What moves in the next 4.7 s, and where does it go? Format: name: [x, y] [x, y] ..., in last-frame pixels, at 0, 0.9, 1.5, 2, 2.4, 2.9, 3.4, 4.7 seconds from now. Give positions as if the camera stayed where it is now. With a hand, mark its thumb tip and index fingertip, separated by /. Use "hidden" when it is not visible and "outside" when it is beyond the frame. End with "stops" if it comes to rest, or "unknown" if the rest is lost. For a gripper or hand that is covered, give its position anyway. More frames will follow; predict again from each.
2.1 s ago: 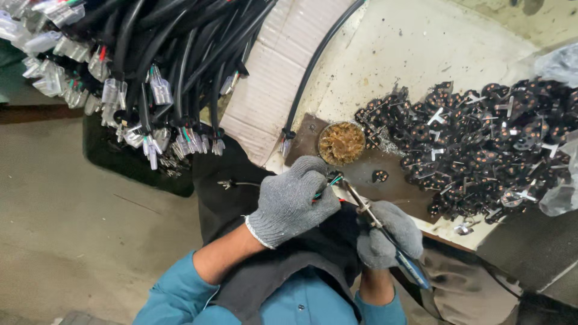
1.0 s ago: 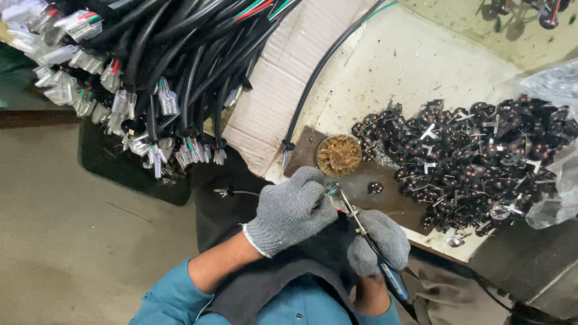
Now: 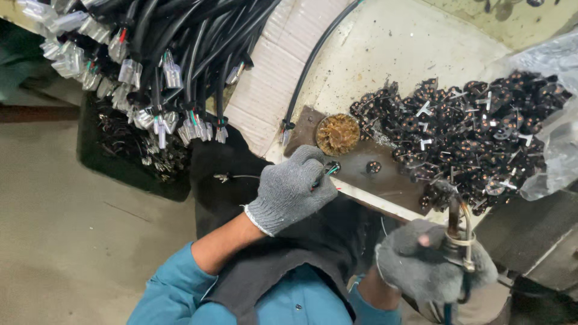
blue-handled soldering iron: [454, 248] [389, 212] [408, 216] [379, 213] [396, 199] [400, 192] [357, 192] [385, 218]
short black cable with colored wires: [256, 177] [258, 172] [256, 196] [268, 205] [321, 178] [311, 161] [322, 174] [252, 188]
small round black contact disc: [332, 167] [332, 167] [330, 168] [345, 191] [326, 172] [325, 165] [332, 172] [332, 165]
left hand: [327, 178]/[319, 174] [333, 182]/[320, 176] [329, 202]/[327, 187] [333, 219]/[333, 204] [319, 190]/[315, 180] [326, 164]/[313, 162] [316, 176]/[316, 173] [332, 177]/[321, 167]
right hand: [400, 208]/[410, 202] [386, 198]/[397, 202] [386, 195]/[390, 191] [343, 213]/[376, 193] [363, 184]/[393, 184] [366, 182]/[401, 184] [325, 176]/[340, 172] [383, 205]/[377, 192]

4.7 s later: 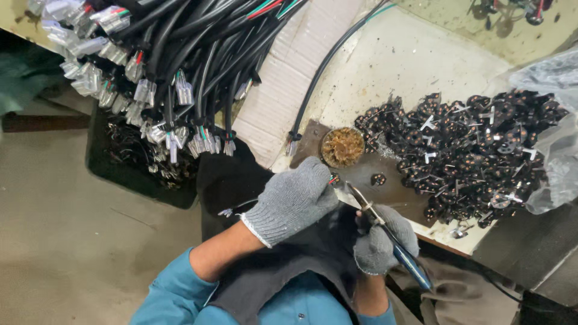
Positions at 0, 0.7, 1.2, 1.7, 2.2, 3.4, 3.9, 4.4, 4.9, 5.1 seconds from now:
blue-handled soldering iron: [387, 233] [368, 237] [369, 235] [382, 232] [383, 232] [375, 223] [378, 216] [387, 227] [377, 232] [380, 235]
right hand: [384, 220]/[378, 207] [360, 227]/[360, 216] [362, 220]/[361, 210] [372, 222]/[365, 210] [369, 222]/[368, 211] [366, 211]/[361, 202] [365, 204]/[362, 189] [380, 219]/[373, 205] [367, 219]/[365, 208] [369, 219]/[370, 209]

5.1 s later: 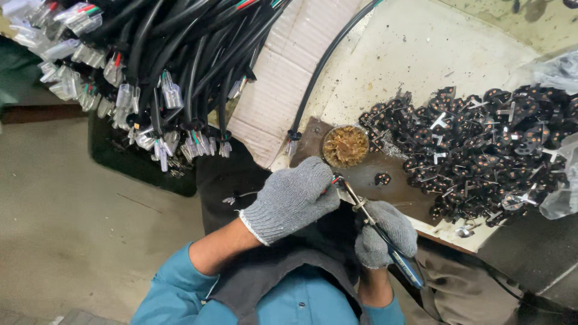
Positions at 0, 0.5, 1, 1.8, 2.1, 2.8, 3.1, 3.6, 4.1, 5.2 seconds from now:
blue-handled soldering iron: [380, 233] [379, 228] [391, 231] [380, 231] [382, 231] [381, 229] [378, 229] [398, 229] [405, 231] [384, 204]
small round black contact disc: [339, 181] [339, 177] [339, 176] [339, 177] [340, 177] [340, 177] [339, 177] [339, 176] [338, 176] [326, 174]
left hand: [338, 194]/[322, 186] [339, 194]/[325, 182] [338, 191]/[324, 180] [341, 195]/[326, 180] [340, 196]/[326, 180] [340, 196]/[326, 180] [341, 197]/[325, 181] [338, 192]/[324, 181] [337, 187]/[325, 179] [327, 189]/[311, 183]
right hand: [369, 217]/[370, 205] [370, 220]/[366, 204] [382, 218]/[379, 205] [370, 223]/[373, 204] [375, 222]/[376, 206] [372, 218]/[371, 204] [367, 217]/[367, 202] [387, 211]/[388, 202] [409, 218]/[433, 207] [380, 188]/[396, 178]

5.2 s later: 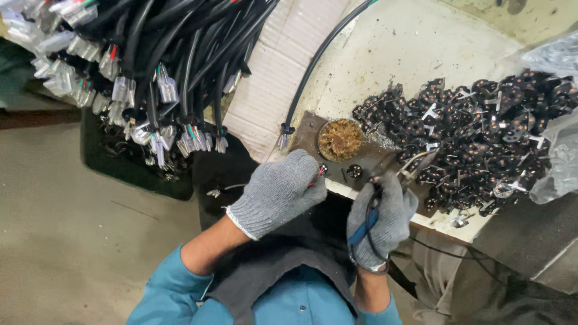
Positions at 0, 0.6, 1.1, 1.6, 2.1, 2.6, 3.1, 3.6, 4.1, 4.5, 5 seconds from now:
blue-handled soldering iron: [381, 197] [372, 200] [377, 194] [385, 196] [399, 214] [380, 220] [384, 206] [373, 208] [384, 213] stops
short black cable with colored wires: [242, 186] [240, 186] [276, 205] hidden hidden hidden hidden hidden hidden hidden hidden
short black cable with colored wires: [314, 60] [314, 60] [314, 60] [336, 68] [361, 77] [309, 208] [331, 205] [332, 206] [337, 207] stops
small round black contact disc: [322, 169] [323, 166] [303, 184] hidden hidden hidden hidden hidden hidden hidden hidden
left hand: [325, 184]/[308, 179] [326, 172]/[312, 166] [279, 204]/[284, 185] unknown
right hand: [377, 181]/[392, 170] [367, 192]/[372, 175] [368, 174]/[384, 166] [373, 178]/[390, 174] [390, 208]/[401, 202] [360, 215]/[381, 202] [347, 209]/[381, 189] [341, 211]/[370, 183] [349, 209]/[376, 190] [351, 211]/[383, 194] [347, 210]/[380, 188]

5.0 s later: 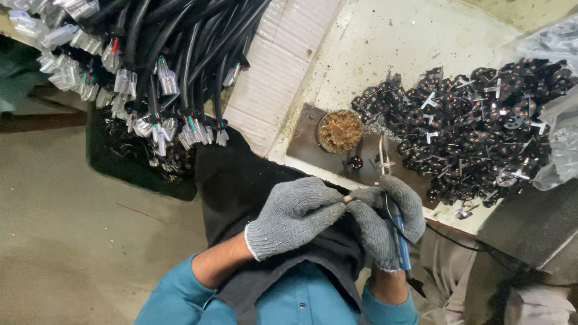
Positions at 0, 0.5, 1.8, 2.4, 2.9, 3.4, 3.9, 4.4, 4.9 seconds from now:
blue-handled soldering iron: [392, 204] [398, 203] [366, 230] [364, 229] [382, 227] [363, 233] [367, 228] [389, 224] [444, 227]
short black cable with colored wires: [343, 201] [310, 174] [319, 187] [319, 187] [320, 187] [320, 188] [318, 187] [321, 183] [322, 183]
left hand: [340, 209]/[342, 198] [324, 172]/[318, 166] [336, 186]/[327, 174] [337, 184]/[325, 178] [336, 185]/[325, 177] [339, 185]/[327, 175] [336, 185]/[323, 177] [336, 179]/[325, 174] [337, 178]/[324, 175]
right hand: [352, 204]/[384, 181] [371, 183]/[394, 176] [351, 223]/[359, 213] [354, 216]/[357, 207] [371, 220]/[373, 206] [354, 218]/[357, 213] [359, 210]/[356, 202] [392, 223]/[388, 203] [423, 210]/[433, 193]

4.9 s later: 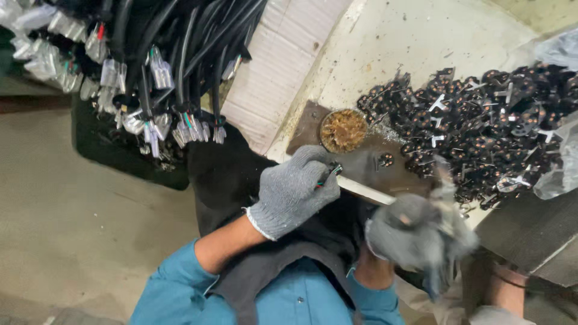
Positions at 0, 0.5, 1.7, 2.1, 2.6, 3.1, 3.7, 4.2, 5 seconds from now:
blue-handled soldering iron: [443, 230] [382, 223] [377, 219] [474, 266] [419, 216] [358, 197] [354, 196] [389, 204] [385, 212]
short black cable with colored wires: [322, 182] [322, 184] [324, 180] [323, 180] [324, 182] [325, 183] [325, 178] [318, 180] [339, 204]
small round black contact disc: [335, 168] [335, 168] [335, 168] [335, 168] [335, 168] hidden hidden [337, 166] [348, 196]
left hand: [337, 177]/[324, 174] [337, 183]/[326, 174] [342, 182]/[327, 173] [338, 176]/[325, 175] [337, 178]/[326, 173] [339, 184]/[326, 176] [336, 177]/[323, 174] [327, 202]/[330, 171] [339, 208]/[335, 206]
right hand: [423, 213]/[433, 196] [377, 215]/[375, 202] [369, 204]/[370, 191] [404, 208]/[419, 194] [392, 203]/[415, 188] [353, 212]/[366, 184] [339, 199]/[354, 174] [378, 197]/[401, 194] [343, 210]/[367, 202]

